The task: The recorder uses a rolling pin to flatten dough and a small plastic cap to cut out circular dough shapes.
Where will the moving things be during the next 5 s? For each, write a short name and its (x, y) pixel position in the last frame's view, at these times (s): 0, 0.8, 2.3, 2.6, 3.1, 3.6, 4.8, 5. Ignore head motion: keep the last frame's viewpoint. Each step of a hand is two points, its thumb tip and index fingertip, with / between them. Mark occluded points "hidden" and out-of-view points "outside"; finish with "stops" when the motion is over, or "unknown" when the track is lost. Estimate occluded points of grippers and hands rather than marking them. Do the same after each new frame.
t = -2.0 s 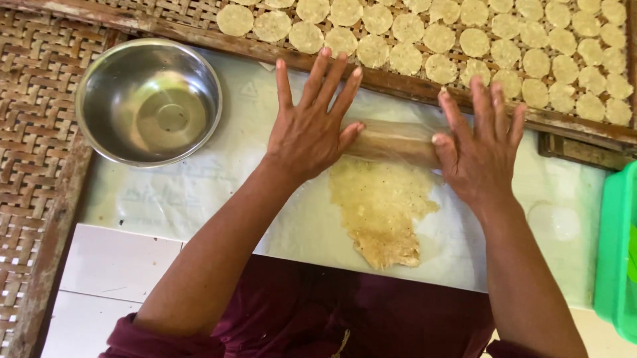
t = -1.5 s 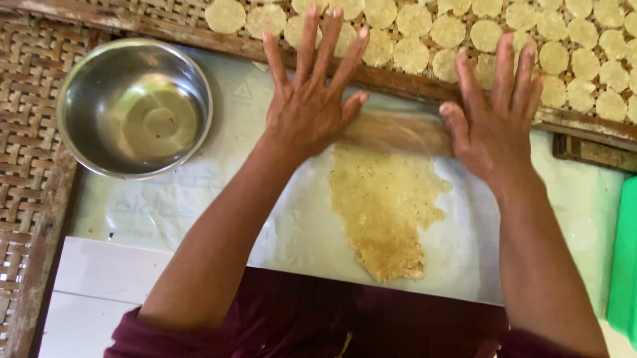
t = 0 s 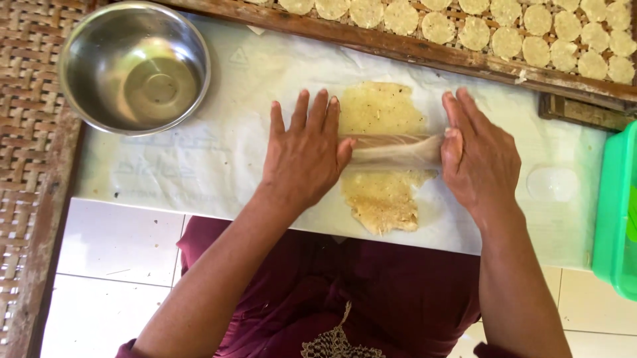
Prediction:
plastic-wrapped wooden rolling pin: (386, 151) (393, 128) (383, 191) (383, 158) (388, 158) (376, 211) (381, 117) (384, 98)
left hand: (351, 137)/(331, 96) (373, 64)/(355, 1) (354, 164)/(346, 110) (360, 99)/(352, 47) (364, 96)/(357, 41) (329, 228)/(325, 178) (350, 65)/(346, 8) (351, 27)/outside
right hand: (451, 123)/(450, 92) (456, 68)/(457, 32) (447, 162)/(455, 124) (449, 103)/(453, 71) (444, 112)/(446, 75) (416, 235)/(425, 183) (445, 75)/(452, 34) (446, 50)/(455, 8)

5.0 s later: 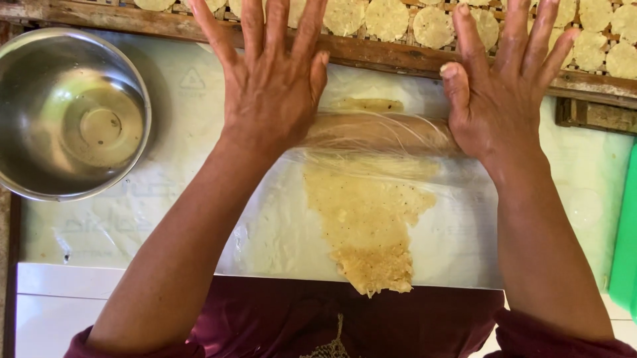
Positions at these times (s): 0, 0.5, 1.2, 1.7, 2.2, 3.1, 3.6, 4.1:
plastic-wrapped wooden rolling pin: (376, 133) (370, 174) (371, 162) (371, 129) (379, 100) (379, 141) (371, 159) (372, 197)
left hand: (327, 51)/outside (325, 135)/(305, 73) (304, 186)/(305, 138) (333, 111)/(312, 39) (332, 43)/outside (358, 116)/(323, 43) (348, 103)/(323, 29) (343, 189)/(315, 129)
right hand: (451, 72)/(460, 10) (435, 153)/(436, 102) (427, 191)/(439, 139) (443, 107)/(460, 42) (453, 55)/outside (440, 132)/(441, 69) (431, 107)/(447, 41) (439, 194)/(451, 132)

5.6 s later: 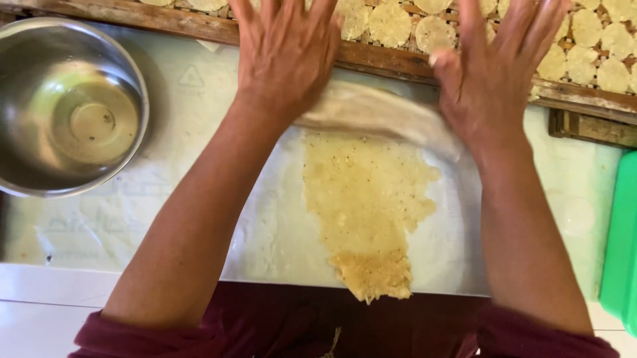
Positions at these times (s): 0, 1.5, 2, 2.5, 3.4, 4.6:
plastic-wrapped wooden rolling pin: (376, 109) (388, 251) (231, 222) (159, 201) (169, 194) (195, 207)
small translucent white plastic cap: (573, 215) (573, 215) (542, 219) (495, 202) (468, 185) (489, 197)
left hand: (334, 25)/outside (346, 242)/(355, 191) (220, 224)/(196, 169) (180, 208)/(133, 160) (188, 220)/(139, 163) (191, 224)/(148, 172)
right hand: (447, 61)/outside (429, 252)/(441, 180) (537, 226)/(546, 191) (493, 214)/(490, 175) (468, 202)/(471, 160) (487, 210)/(495, 162)

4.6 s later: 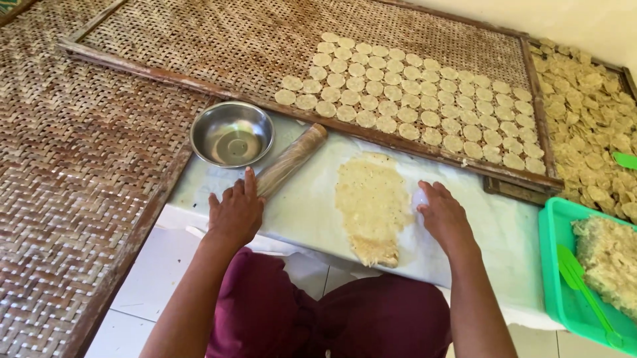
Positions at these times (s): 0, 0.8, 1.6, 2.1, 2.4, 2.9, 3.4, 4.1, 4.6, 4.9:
small translucent white plastic cap: (421, 199) (386, 151) (350, 146) (353, 151) (354, 150) (354, 150) (354, 150) (371, 144) (351, 149) (349, 150)
left hand: (259, 199)/(245, 172) (316, 141)/(326, 123) (321, 138)/(326, 120) (326, 146)/(331, 129) (327, 147)/(332, 130) (332, 148)/(334, 132) (333, 151)/(334, 134) stops
right hand: (422, 208)/(422, 184) (390, 165)/(386, 144) (358, 160)/(349, 142) (357, 165)/(352, 147) (359, 165)/(353, 148) (359, 165)/(352, 147) (358, 165)/(353, 146) (376, 159)/(372, 139) (360, 164)/(350, 145) (359, 165)/(350, 145)

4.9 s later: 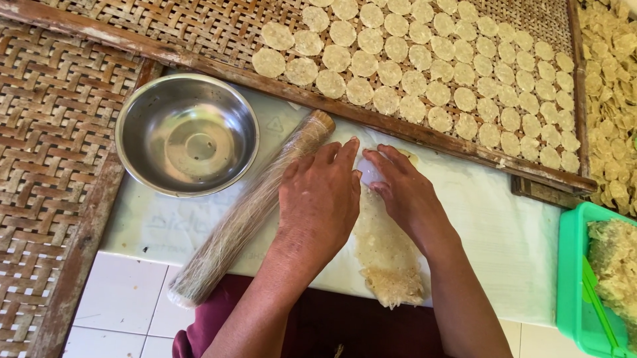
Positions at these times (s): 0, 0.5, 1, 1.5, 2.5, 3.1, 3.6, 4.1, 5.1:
small translucent white plastic cap: (369, 171) (411, 161) (423, 170) (422, 162) (399, 178) (400, 179) (398, 179) (480, 172) (425, 171)
right hand: (376, 188)/(366, 155) (411, 178)/(410, 140) (421, 186)/(419, 153) (420, 177)/(428, 139) (401, 190)/(394, 161) (403, 194)/(396, 165) (403, 193)/(393, 164) (471, 188)/(489, 157) (423, 179)/(435, 157)

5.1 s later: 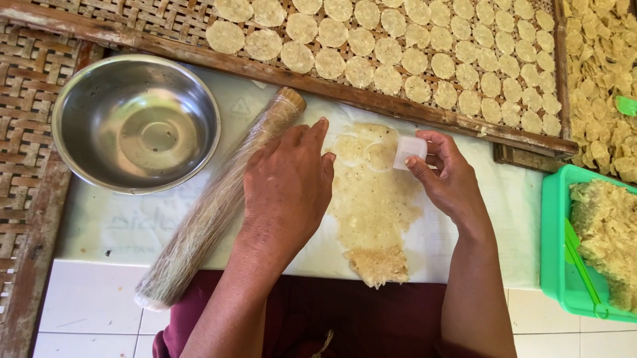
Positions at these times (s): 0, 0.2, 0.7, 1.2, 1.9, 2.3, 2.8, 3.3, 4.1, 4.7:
small translucent white plastic cap: (410, 153) (406, 155) (362, 181) (348, 181) (348, 183) (351, 182) (422, 169) (380, 185) stops
right hand: (407, 162)/(420, 136) (404, 164)/(417, 139) (363, 201)/(362, 160) (345, 194)/(338, 165) (347, 196)/(340, 165) (349, 196)/(345, 162) (416, 183)/(424, 140) (382, 202)/(374, 168) stops

